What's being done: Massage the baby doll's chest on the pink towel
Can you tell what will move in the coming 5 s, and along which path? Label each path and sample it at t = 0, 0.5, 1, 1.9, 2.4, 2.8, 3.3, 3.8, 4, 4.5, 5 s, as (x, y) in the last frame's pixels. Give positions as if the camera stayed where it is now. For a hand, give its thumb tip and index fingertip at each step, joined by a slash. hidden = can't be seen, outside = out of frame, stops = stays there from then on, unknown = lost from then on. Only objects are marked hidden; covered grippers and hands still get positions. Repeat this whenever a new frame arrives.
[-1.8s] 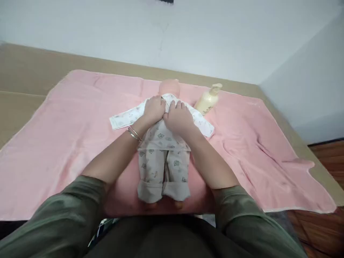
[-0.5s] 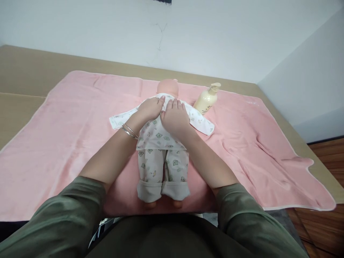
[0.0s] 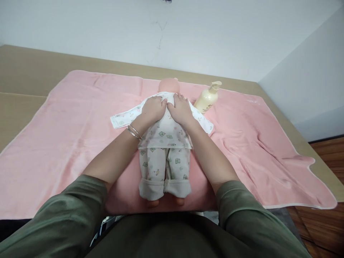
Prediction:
left hand: (165, 98)/(162, 102) (165, 99)/(163, 99) (163, 104)/(163, 107) (161, 104)/(161, 105) (158, 99)/(161, 102) (159, 99)/(162, 100) (159, 98)/(162, 99) (166, 107)/(164, 106) (163, 99)/(162, 104) (164, 114)/(163, 107) (162, 100)/(160, 102)
right hand: (169, 103)/(174, 94) (169, 102)/(174, 94) (168, 106)/(174, 98) (170, 107)/(171, 101) (164, 112)/(170, 100) (168, 102)/(176, 98) (168, 102)/(174, 101) (169, 102)/(174, 101) (169, 109)/(174, 103) (170, 104)/(175, 99) (170, 111)/(175, 102)

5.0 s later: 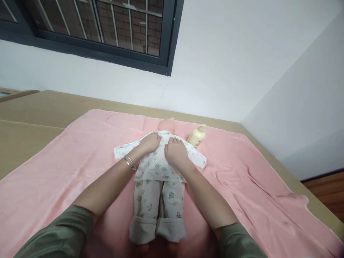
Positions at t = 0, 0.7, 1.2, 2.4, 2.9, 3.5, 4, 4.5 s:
baby doll in white patterned pajamas: (161, 172) (161, 171) (162, 170) (162, 170) (163, 170) (164, 171) (176, 170) (176, 170)
left hand: (160, 135)/(159, 136) (161, 137)/(160, 135) (162, 145)/(160, 144) (160, 136)/(161, 138) (159, 136)/(160, 132) (151, 132)/(155, 127) (168, 123)/(174, 125) (186, 111)/(196, 115)
right hand: (167, 144)/(171, 137) (164, 143)/(169, 135) (166, 140)/(173, 133) (165, 146)/(169, 139) (163, 140)/(166, 131) (159, 142)/(160, 133) (182, 129)/(178, 122) (196, 125)/(198, 120)

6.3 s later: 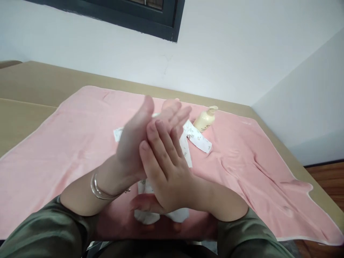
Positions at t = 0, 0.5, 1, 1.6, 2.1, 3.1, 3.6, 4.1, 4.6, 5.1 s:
baby doll in white patterned pajamas: (184, 152) (184, 152) (165, 154) stops
right hand: (128, 198)/(130, 140) (141, 199)/(149, 126) (160, 132)/(158, 123) (159, 134)/(157, 125) (164, 131)/(159, 122) (173, 120)/(178, 116) (173, 123)/(175, 119) (169, 126)/(176, 123) (170, 121)/(175, 116) (171, 121)/(178, 116)

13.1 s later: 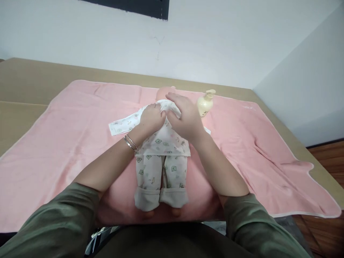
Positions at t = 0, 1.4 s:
right hand: (166, 109)/(162, 97) (166, 104)/(167, 104)

